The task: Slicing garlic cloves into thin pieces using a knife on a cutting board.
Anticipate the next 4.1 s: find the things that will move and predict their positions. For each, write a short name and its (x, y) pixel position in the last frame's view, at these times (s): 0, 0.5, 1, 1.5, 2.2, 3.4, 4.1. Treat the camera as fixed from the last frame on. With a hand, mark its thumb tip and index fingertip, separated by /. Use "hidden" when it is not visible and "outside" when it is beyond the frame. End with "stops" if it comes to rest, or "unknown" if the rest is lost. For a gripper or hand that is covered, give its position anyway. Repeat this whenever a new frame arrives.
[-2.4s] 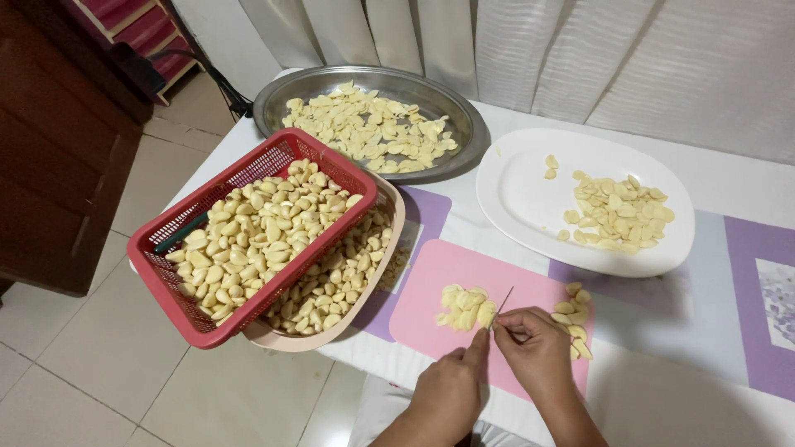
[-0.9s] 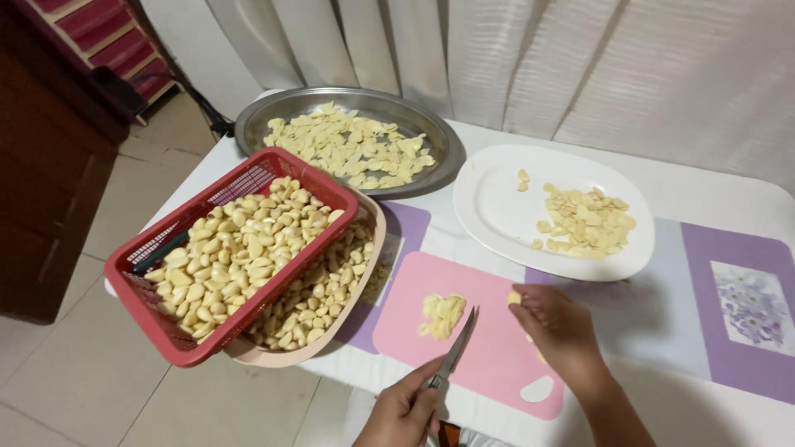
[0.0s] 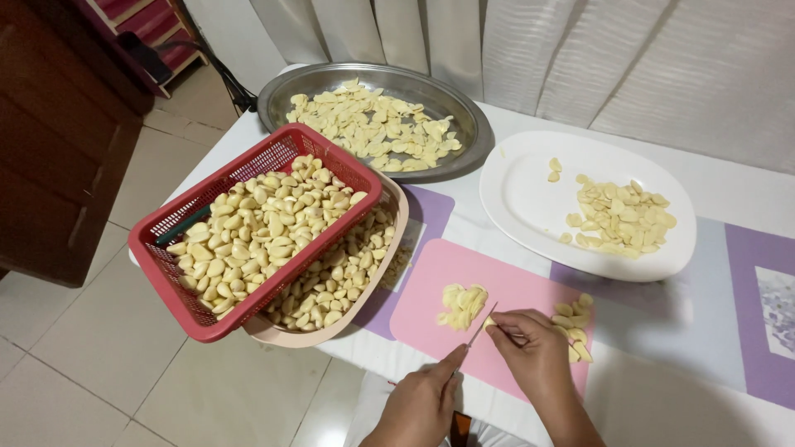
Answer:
small kitchen knife: (479, 328) (479, 329) (490, 315) (489, 320) (492, 313) (490, 317) (481, 331)
left hand: (451, 383)/(459, 354) (445, 391)/(459, 354) (463, 369)/(470, 341) (453, 384)/(465, 347) (472, 365)/(472, 335) (468, 372)/(470, 337) (451, 388)/(459, 355)

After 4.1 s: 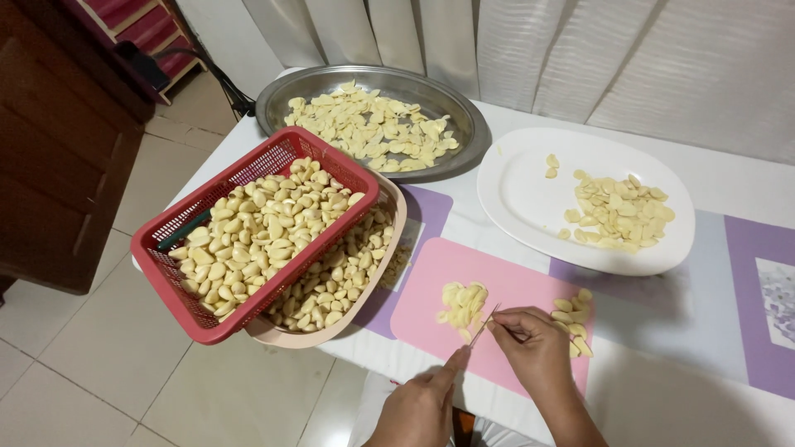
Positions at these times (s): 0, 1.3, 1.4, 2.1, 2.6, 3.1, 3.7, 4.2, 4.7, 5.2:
small kitchen knife: (481, 329) (483, 326) (482, 325) (485, 325) (490, 318) (485, 326) (486, 326) (495, 311) (485, 326) (482, 334)
left hand: (452, 387)/(459, 353) (447, 387)/(460, 345) (451, 380)/(460, 348) (455, 387)/(461, 350) (458, 393)/(468, 337) (448, 389)/(460, 344) (456, 398)/(465, 349) (469, 375)/(475, 328) (457, 388)/(461, 352) (451, 400)/(458, 356)

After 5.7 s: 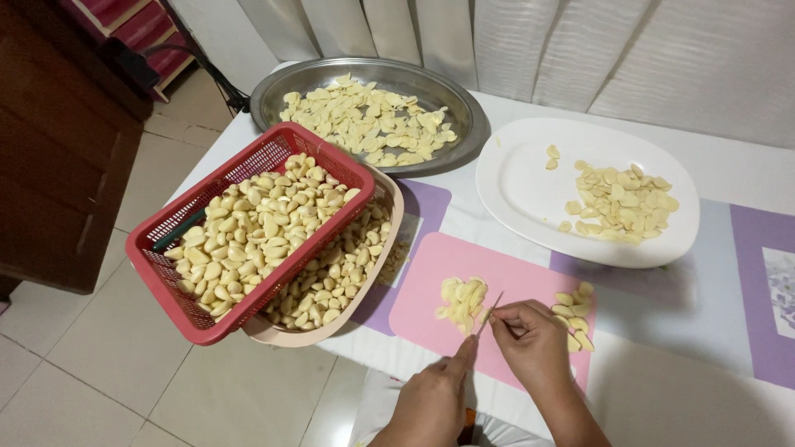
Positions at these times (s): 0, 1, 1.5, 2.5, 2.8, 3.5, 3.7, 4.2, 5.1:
small kitchen knife: (487, 317) (469, 346) (471, 325) (479, 327) (484, 321) (488, 318) (493, 310) (488, 317) (488, 322)
peeled garlic clove: (585, 288) (585, 288) (557, 280) (492, 320) stops
left hand: (453, 389)/(467, 340) (434, 370)/(459, 356) (446, 363)/(461, 339) (455, 378)/(463, 346) (455, 381)/(466, 345) (459, 379)/(471, 341) (469, 368)/(475, 337) (450, 377)/(463, 334) (455, 396)/(466, 343)
right hand: (496, 323)/(495, 319) (616, 235)/(625, 228) (572, 287)/(557, 269) (495, 330)/(496, 318) stops

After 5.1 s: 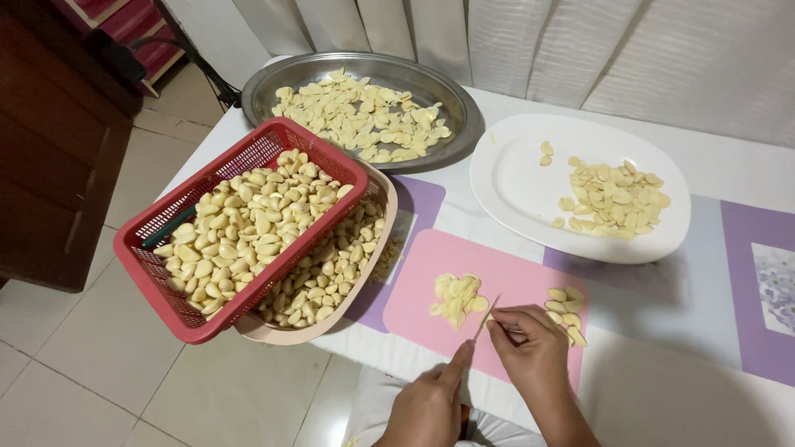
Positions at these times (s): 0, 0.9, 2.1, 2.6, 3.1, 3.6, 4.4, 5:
left hand: (450, 396)/(461, 343) (453, 389)/(461, 346) (447, 394)/(457, 345) (451, 391)/(467, 334) (449, 389)/(461, 343) (450, 392)/(465, 340) (450, 383)/(462, 340) (463, 368)/(469, 337)

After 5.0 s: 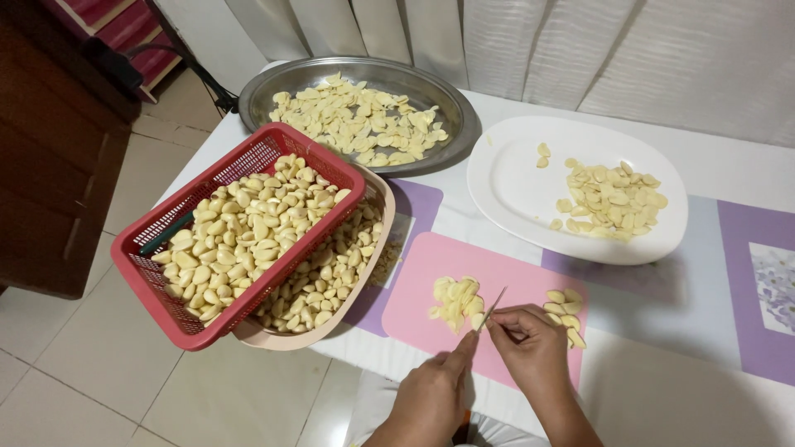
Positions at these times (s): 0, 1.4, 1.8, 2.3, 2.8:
small kitchen knife: (488, 313) (480, 322) (483, 317) (476, 327) (479, 323)
left hand: (463, 370)/(469, 338) (450, 389)/(458, 346) (449, 390)/(462, 338) (442, 396)/(453, 346) (446, 396)/(456, 347)

